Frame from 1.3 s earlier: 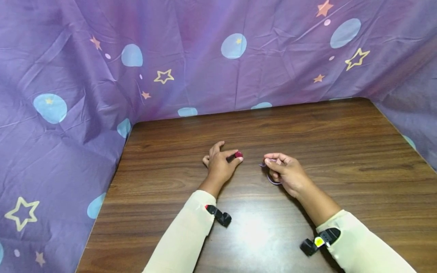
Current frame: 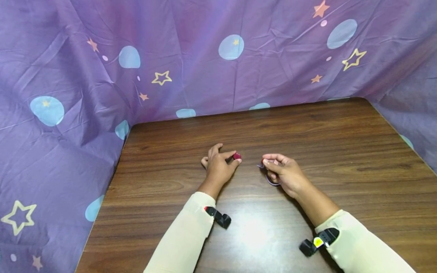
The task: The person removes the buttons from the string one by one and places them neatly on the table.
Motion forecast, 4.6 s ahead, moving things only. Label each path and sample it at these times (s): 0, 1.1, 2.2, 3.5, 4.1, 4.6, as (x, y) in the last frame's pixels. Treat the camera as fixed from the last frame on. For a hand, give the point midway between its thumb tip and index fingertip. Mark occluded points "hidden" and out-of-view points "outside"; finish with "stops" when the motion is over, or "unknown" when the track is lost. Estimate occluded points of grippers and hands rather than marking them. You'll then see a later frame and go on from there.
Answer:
dark red button: hidden (264, 162) (262, 162) (256, 163) (253, 167) (251, 170)
left hand: (244, 155) (245, 155) (242, 151) (254, 168) (256, 168) (257, 171)
right hand: (268, 160) (268, 161) (268, 162) (264, 163) (261, 167) (260, 170)

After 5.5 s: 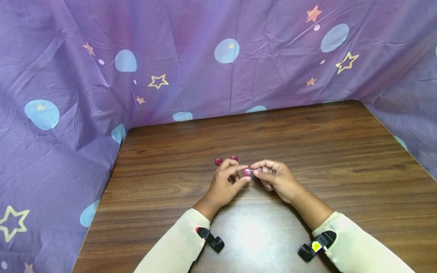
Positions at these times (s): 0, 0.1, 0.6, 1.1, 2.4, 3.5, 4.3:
dark red button: (247, 173) (247, 173) (247, 172) (246, 171) (243, 168) (239, 160) (245, 157)
purple string with buttons: (267, 171) (267, 171) (268, 171) (269, 170) (272, 166) (272, 162) (279, 160)
left hand: (254, 173) (254, 173) (254, 173) (254, 172) (251, 168) (247, 160) (253, 156)
right hand: (258, 171) (258, 170) (258, 170) (260, 171) (265, 164) (270, 160) (275, 154)

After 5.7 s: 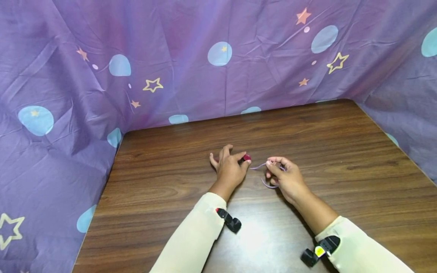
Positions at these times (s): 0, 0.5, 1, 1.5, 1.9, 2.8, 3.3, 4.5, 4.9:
purple string with buttons: (274, 165) (275, 165) (275, 165) (275, 165) (275, 165) (269, 167) (267, 167) (258, 169) (256, 170)
left hand: (254, 155) (253, 156) (253, 156) (253, 156) (253, 155) (249, 157) (243, 160) (240, 168) (240, 168)
right hand: (271, 162) (272, 161) (272, 162) (271, 162) (271, 162) (270, 162) (268, 162) (248, 165) (246, 167)

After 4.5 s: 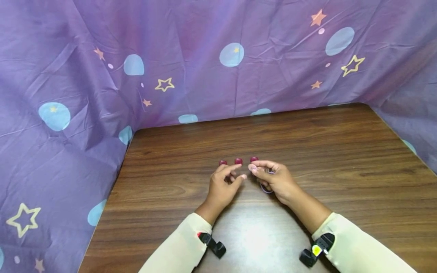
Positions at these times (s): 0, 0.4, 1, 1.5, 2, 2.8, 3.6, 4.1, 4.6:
light pink button: (253, 167) (250, 169) (247, 172) (246, 175) (245, 175) (244, 174) (236, 174) (229, 173) (226, 173)
left hand: (248, 170) (248, 170) (252, 173) (252, 174) (251, 174) (250, 174) (243, 173) (236, 173) (233, 172)
right hand: (257, 167) (255, 168) (253, 172) (254, 175) stops

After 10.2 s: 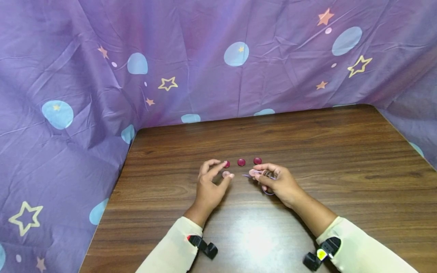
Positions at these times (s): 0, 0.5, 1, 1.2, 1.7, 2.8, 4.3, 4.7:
light pink button: (253, 173) (253, 172) (252, 174) (251, 174) (248, 178) (244, 182) stops
purple string with buttons: (269, 175) (269, 175) (268, 175) (268, 175) (264, 179) (263, 182) (267, 179) (268, 178)
left hand: (235, 168) (238, 170) (242, 172) (245, 175) (249, 179) stops
right hand: (258, 172) (259, 172) (258, 173) (257, 174) (255, 178) (253, 183) (257, 180) (261, 178)

